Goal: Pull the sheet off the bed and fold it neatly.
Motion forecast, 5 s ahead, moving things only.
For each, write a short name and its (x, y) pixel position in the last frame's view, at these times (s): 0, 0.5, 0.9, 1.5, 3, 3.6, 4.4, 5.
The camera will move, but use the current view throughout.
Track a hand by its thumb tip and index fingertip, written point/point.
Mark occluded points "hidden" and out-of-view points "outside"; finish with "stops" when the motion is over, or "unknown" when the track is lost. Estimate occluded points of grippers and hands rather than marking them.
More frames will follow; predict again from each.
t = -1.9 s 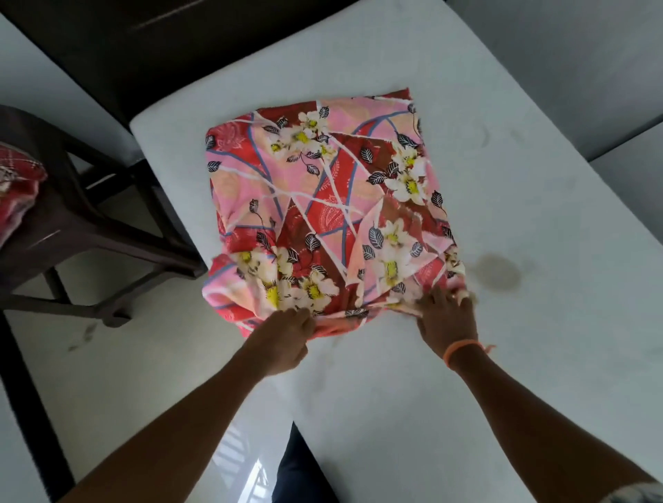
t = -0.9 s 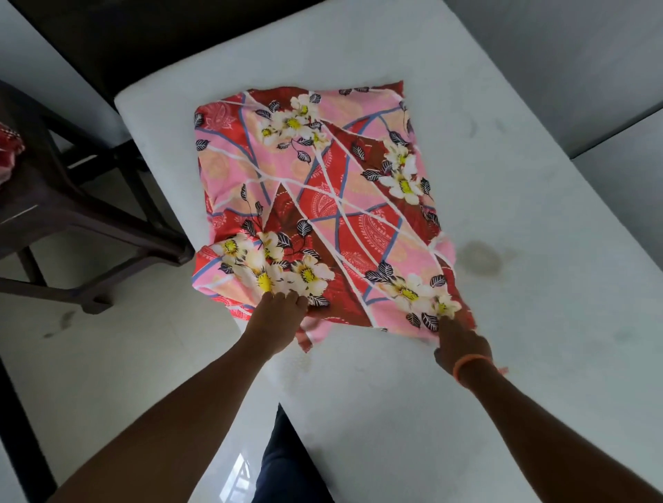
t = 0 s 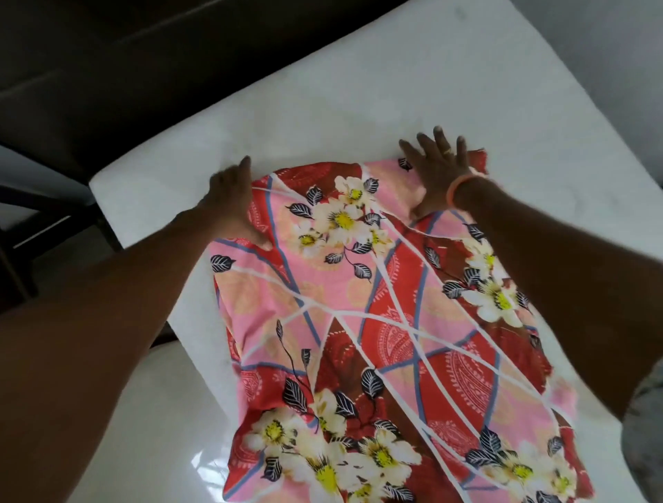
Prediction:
pink and red floral sheet: (383, 337) (379, 283) (401, 311) (398, 378) (378, 349) (402, 311) (404, 337) (396, 324)
left hand: (269, 247)/(246, 167) (275, 142)/(260, 131) (259, 287)/(279, 278) outside/(252, 482) (272, 310)/(224, 291) (285, 283)/(279, 269) (300, 366)/(261, 350) (300, 308)/(300, 293)
right hand: (413, 219)/(411, 150) (454, 121)/(454, 102) (531, 255)/(519, 229) (505, 455)/(500, 398) (489, 307)/(526, 296) (532, 291)/(532, 269) (545, 353)/(552, 327) (463, 378)/(468, 340)

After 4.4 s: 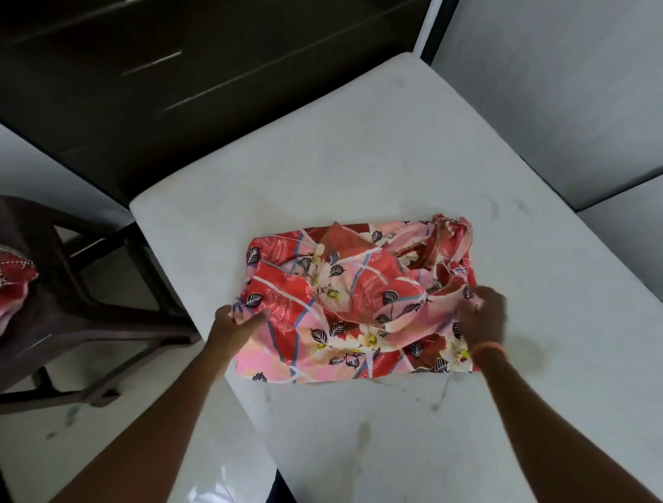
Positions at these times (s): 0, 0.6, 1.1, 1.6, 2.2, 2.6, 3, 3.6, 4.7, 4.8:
pink and red floral sheet: (357, 301) (354, 296) (360, 285) (352, 280) (359, 283) (383, 280) (432, 286) (429, 302) hidden hidden
left hand: (279, 315)/(253, 314) (283, 285)/(283, 276) (269, 231)/(251, 246) (277, 229)/(244, 225) (278, 272)/(268, 284) (332, 264)/(327, 244) (440, 273)/(450, 259) (418, 291)/(402, 286) unknown
right hand: (463, 311)/(470, 293) (405, 332)/(412, 309) (419, 205)/(434, 210) (357, 227)/(368, 230) (331, 279)/(360, 260) (363, 257)/(356, 266) (470, 284)/(471, 283) (458, 302)/(449, 308) unknown

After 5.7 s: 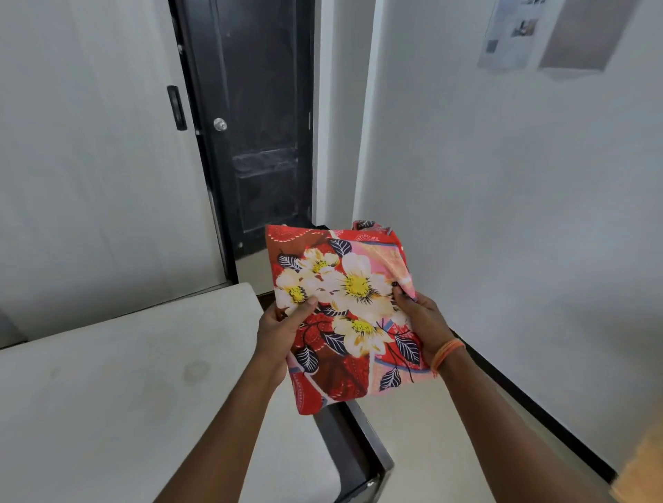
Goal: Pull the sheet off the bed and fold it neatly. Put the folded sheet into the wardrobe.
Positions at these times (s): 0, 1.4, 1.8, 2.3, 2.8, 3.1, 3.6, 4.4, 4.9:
pink and red floral sheet: (344, 311) (314, 184) (260, 179) (184, 170) (135, 156) (99, 158) outside outside outside
left hand: (318, 299)/(307, 296) (298, 194)/(283, 207) (243, 189)/(231, 201) (174, 179)/(164, 190) (129, 164)/(120, 177) (93, 166)/(82, 179) outside outside outside
right hand: (391, 290)/(384, 294) (292, 178)/(284, 186) (238, 171)/(232, 178) (164, 169)/(159, 176) (115, 163)/(114, 168) (81, 165)/(79, 170) outside outside outside

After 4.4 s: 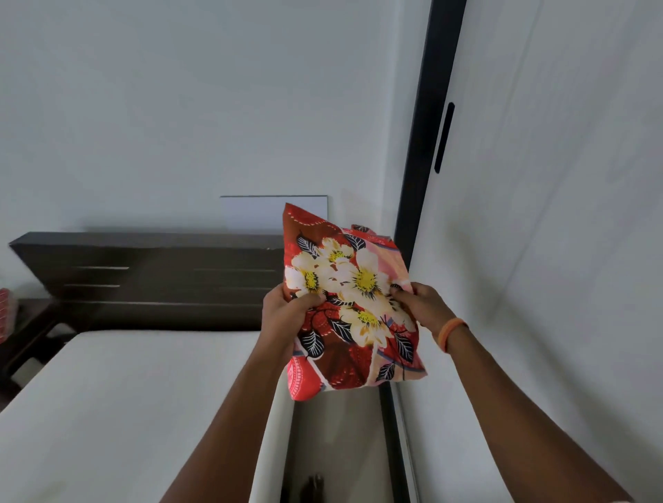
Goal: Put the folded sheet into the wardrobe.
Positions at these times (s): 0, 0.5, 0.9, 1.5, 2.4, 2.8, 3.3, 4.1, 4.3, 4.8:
pink and red floral sheet: (350, 303) (373, 219) (386, 198) (406, 203) (545, 182) (542, 201) (545, 182) (547, 176) stops
pale wood-grain sliding wardrobe door: (518, 239) (504, 167) (506, 153) (543, 150) (536, 227) (536, 227) (536, 227) (536, 227) (536, 227) outside
left hand: (329, 289)/(316, 281) (367, 199)/(361, 195) (381, 179)/(375, 177) (402, 178)/(406, 171) (495, 164)/(503, 168) (503, 171)/(490, 168) (496, 187)/(497, 170) (485, 205)/(495, 202) (489, 212)/(494, 196) (532, 234)/(536, 210)
right hand: (391, 281)/(391, 285) (424, 187)/(428, 171) (431, 163)/(433, 163) (436, 179)/(440, 177) (490, 172)/(515, 157) (479, 186)/(512, 181) (514, 200)/(538, 183) (494, 205)/(509, 200) (496, 193)/(506, 185) (583, 215)/(618, 187)

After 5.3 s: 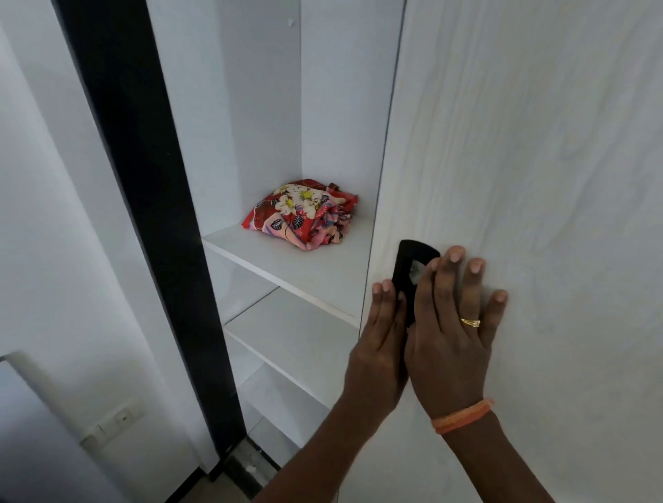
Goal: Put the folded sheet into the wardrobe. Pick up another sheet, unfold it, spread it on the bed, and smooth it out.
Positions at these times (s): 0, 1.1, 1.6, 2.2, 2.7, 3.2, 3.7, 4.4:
pale wood-grain sliding wardrobe door: (523, 259) (371, 210) (318, 193) (305, 199) (305, 199) hidden hidden hidden
left hand: (413, 335)/(397, 294) (269, 263)/(237, 248) (229, 244)/(203, 230) (204, 280)/(190, 266) outside unknown
right hand: (431, 297)/(448, 258) (241, 245)/(238, 205) (199, 229)/(196, 192) (203, 267)/(204, 248) outside unknown

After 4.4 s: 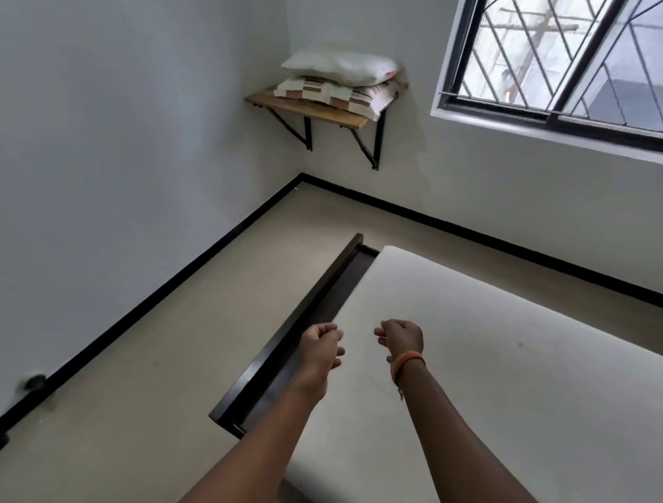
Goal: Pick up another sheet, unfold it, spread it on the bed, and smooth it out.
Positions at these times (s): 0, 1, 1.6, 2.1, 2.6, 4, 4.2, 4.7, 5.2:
left hand: (336, 333)/(337, 329) (174, 191)/(176, 191) (216, 136)/(217, 137) (327, 104)/(327, 109) (437, 104)/(435, 106) outside outside outside outside
right hand: (387, 325)/(383, 326) (240, 201)/(236, 199) (259, 147)/(259, 148) (354, 121)/(352, 121) (459, 121)/(459, 123) outside outside outside outside

